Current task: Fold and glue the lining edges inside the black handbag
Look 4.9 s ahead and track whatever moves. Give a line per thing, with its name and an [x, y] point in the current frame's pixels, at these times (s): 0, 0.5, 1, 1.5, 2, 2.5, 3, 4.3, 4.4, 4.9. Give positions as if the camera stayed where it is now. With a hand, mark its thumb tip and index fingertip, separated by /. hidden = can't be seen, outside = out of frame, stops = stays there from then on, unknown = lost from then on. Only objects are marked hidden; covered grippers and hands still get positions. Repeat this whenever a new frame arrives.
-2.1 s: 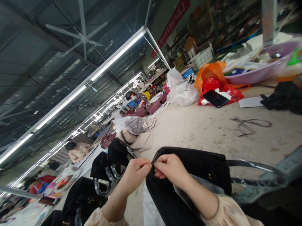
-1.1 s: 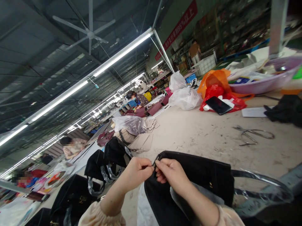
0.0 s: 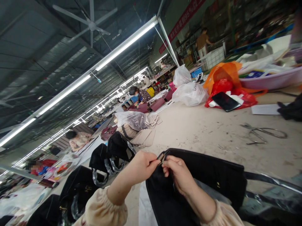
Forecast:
black handbag: [193, 185] [192, 188] [192, 191] [193, 188] [194, 190] [199, 188] [199, 192] [196, 187] [196, 188] [200, 187]
left hand: [158, 161]/[149, 168] [157, 161]/[148, 167] [153, 166]/[145, 173] [153, 164]/[148, 171] [152, 167]/[147, 175] [158, 172]/[154, 176] [157, 171]/[154, 179] [157, 166]/[153, 177] [157, 166]/[152, 176] [162, 166]/[158, 171]
right hand: [164, 162]/[162, 167] [165, 168]/[154, 162] [160, 169]/[157, 172] [162, 169]/[159, 171] [161, 168]/[158, 172] [162, 163]/[159, 164] [162, 165]/[158, 166] [169, 159]/[162, 146] stops

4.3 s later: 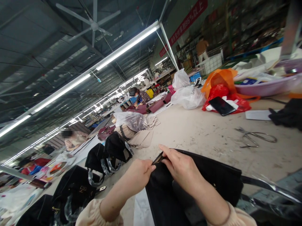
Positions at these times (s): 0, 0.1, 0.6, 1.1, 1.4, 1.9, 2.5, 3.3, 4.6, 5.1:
black handbag: [191, 187] [191, 187] [195, 187] [194, 189] [192, 189] [193, 188] [193, 188] [195, 185] [196, 184] [199, 188]
left hand: [154, 166]/[149, 176] [154, 166]/[149, 176] [159, 166]/[155, 171] [160, 161]/[157, 167] [160, 159]/[154, 167] [162, 162]/[154, 169] [162, 161]/[155, 167] [158, 160]/[154, 169] [150, 175]/[146, 160] unknown
right hand: [166, 160]/[159, 146] [166, 160]/[159, 146] [166, 157]/[161, 147] [166, 160]/[161, 151] [171, 156]/[165, 141] [168, 156]/[167, 151] [165, 156]/[168, 159] [165, 155]/[164, 154] [197, 153]/[192, 135] [255, 174]/[255, 146]

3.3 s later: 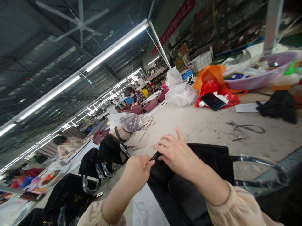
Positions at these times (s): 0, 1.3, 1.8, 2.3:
black handbag: [190, 183] [191, 182] [194, 185] outside
left hand: [152, 161]/[148, 171] [143, 178]/[139, 162] unknown
right hand: [159, 155]/[158, 154] [190, 150]/[185, 132] [245, 167]/[244, 139] outside/[220, 206]

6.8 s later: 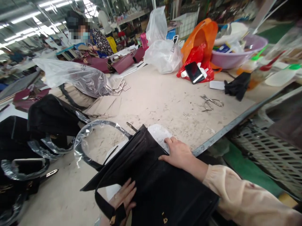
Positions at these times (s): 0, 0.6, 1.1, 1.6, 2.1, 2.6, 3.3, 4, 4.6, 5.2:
black handbag: [151, 182] [154, 180] [154, 174] [154, 170] [157, 168] [158, 167] [160, 169] [161, 168] [160, 169] [162, 170]
left hand: [135, 204]/[138, 185] [151, 186]/[156, 167] [154, 174]/[159, 167] [160, 167]/[168, 156] [162, 167]/[170, 155] [163, 167]/[171, 155] [163, 167]/[171, 154] [162, 167]/[170, 150] stops
right hand: [160, 158]/[167, 144] [163, 156]/[165, 138] [172, 162]/[168, 135] [172, 160]/[169, 135] [174, 155]/[174, 148] [172, 150]/[168, 145] [172, 145]/[173, 149] [173, 145]/[173, 148] [182, 157]/[169, 150] [179, 155]/[170, 147]

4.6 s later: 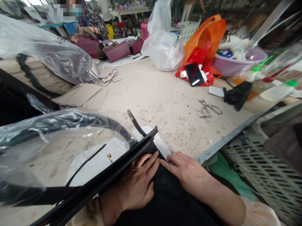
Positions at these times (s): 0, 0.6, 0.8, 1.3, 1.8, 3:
black handbag: [144, 187] [147, 189] [148, 189] [147, 189] [146, 194] [143, 194]
left hand: [148, 183]/[161, 161] [149, 183]/[162, 159] [149, 182]/[162, 158] [151, 180]/[162, 159] [152, 171]/[159, 154] [156, 160]/[161, 148]
right hand: [174, 171]/[159, 161] [171, 168]/[160, 156] [170, 166]/[161, 157] [169, 169]/[160, 159] [178, 173]/[164, 166] [179, 168]/[164, 158]

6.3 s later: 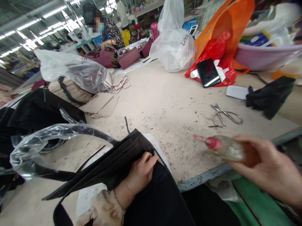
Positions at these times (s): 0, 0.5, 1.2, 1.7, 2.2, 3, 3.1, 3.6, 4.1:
amber glue bottle with red nozzle: [229, 128] [186, 148] [180, 147] [178, 146] [180, 149] [182, 154] [183, 154] [181, 150] [182, 149]

